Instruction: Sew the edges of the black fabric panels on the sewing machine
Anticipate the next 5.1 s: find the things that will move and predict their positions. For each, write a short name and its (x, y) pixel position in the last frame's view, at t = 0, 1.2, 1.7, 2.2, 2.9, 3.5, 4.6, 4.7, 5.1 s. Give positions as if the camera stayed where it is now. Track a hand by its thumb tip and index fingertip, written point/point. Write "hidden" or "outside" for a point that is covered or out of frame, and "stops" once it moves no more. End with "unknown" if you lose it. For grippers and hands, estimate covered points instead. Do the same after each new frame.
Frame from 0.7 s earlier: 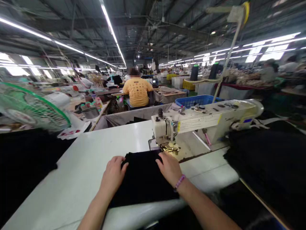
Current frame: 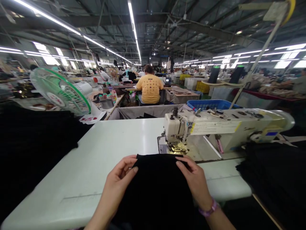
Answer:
black fabric panel: (155, 192) (158, 195) (170, 195) (137, 168) (157, 182) (158, 179) (152, 140) (152, 139) (149, 138)
left hand: (138, 166)/(136, 162) (136, 161)/(132, 161) (138, 165)/(129, 160) unknown
right hand: (177, 162)/(175, 159) (187, 166)/(186, 163) (186, 159)/(187, 160) (173, 192)/(172, 183) (191, 199)/(183, 199) (189, 197)/(182, 197) (175, 156)/(173, 155) (175, 158)/(172, 156) (176, 168)/(171, 161)

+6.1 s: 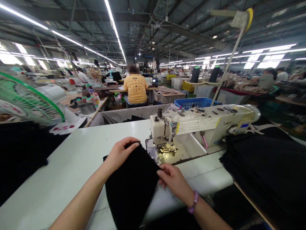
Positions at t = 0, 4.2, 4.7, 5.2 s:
black fabric panel: hidden (122, 160) (111, 198) (132, 193)
left hand: (140, 144)/(139, 144) (90, 127)/(96, 125) unknown
right hand: (156, 171)/(156, 172) (134, 108)/(126, 108) outside/(152, 226) (154, 168)/(155, 172)

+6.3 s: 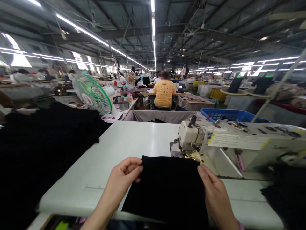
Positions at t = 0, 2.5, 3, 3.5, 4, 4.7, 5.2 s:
black fabric panel: (167, 190) (156, 172) (172, 184) (172, 179) (170, 170) (166, 145) (161, 139)
left hand: (145, 168)/(143, 165) (169, 142)/(167, 140) (180, 154)/(180, 153) (179, 150)/(179, 148) (183, 201)/(193, 203) (180, 163)/(186, 163) (174, 147)/(176, 145)
right hand: (197, 168)/(193, 163) (184, 208)/(186, 205) (206, 215)/(198, 212) (205, 211)/(199, 209) (203, 207)/(196, 203) (189, 165)/(186, 164) (190, 179)/(185, 170)

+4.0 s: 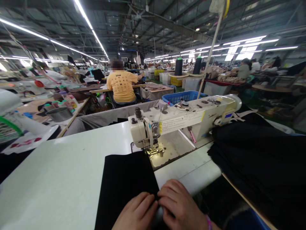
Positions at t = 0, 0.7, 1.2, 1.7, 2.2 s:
black fabric panel: (127, 185) (121, 154) (115, 149) (115, 212) (105, 221)
left hand: (146, 214)/(157, 207) (141, 167)/(148, 163) (133, 151)/(137, 146) (116, 164)/(116, 163) (98, 168)/(98, 165)
right hand: (167, 205)/(158, 207) (151, 164)/(148, 164) (154, 179)/(147, 172) (148, 188)/(144, 183) (143, 179)/(143, 176)

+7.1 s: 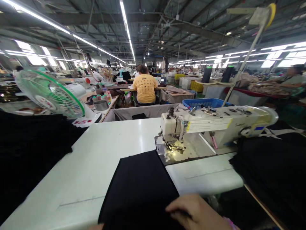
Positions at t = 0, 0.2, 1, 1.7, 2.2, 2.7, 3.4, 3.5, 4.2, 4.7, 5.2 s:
black fabric panel: (139, 192) (140, 189) (142, 185) (149, 184) (155, 177) (137, 176) (157, 175) (157, 175) (153, 165) (150, 145) (146, 136)
right hand: (170, 215)/(164, 212) (159, 171)/(158, 173) (159, 152)/(158, 154) (177, 156)/(177, 152) (180, 153)/(180, 154) (174, 203)/(172, 196) (188, 196)/(181, 194) (188, 196)/(181, 193) (184, 189)/(179, 188) (175, 162)/(170, 160) (173, 164)/(169, 157)

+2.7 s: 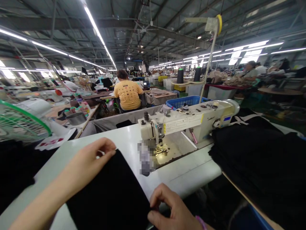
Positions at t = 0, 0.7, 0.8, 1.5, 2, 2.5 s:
black fabric panel: (110, 198) (141, 187) (141, 187) (136, 177) (131, 156) (127, 147)
left hand: (124, 154)/(122, 155) (148, 152)/(147, 151) (148, 152)/(147, 151) (154, 204)/(164, 193) (151, 170)/(155, 166) (148, 153)/(150, 150)
right hand: (155, 216)/(153, 209) (173, 201)/(166, 202) (174, 201)/(165, 201) (169, 195)/(163, 196) (160, 168)/(154, 167) (158, 171)/(153, 164)

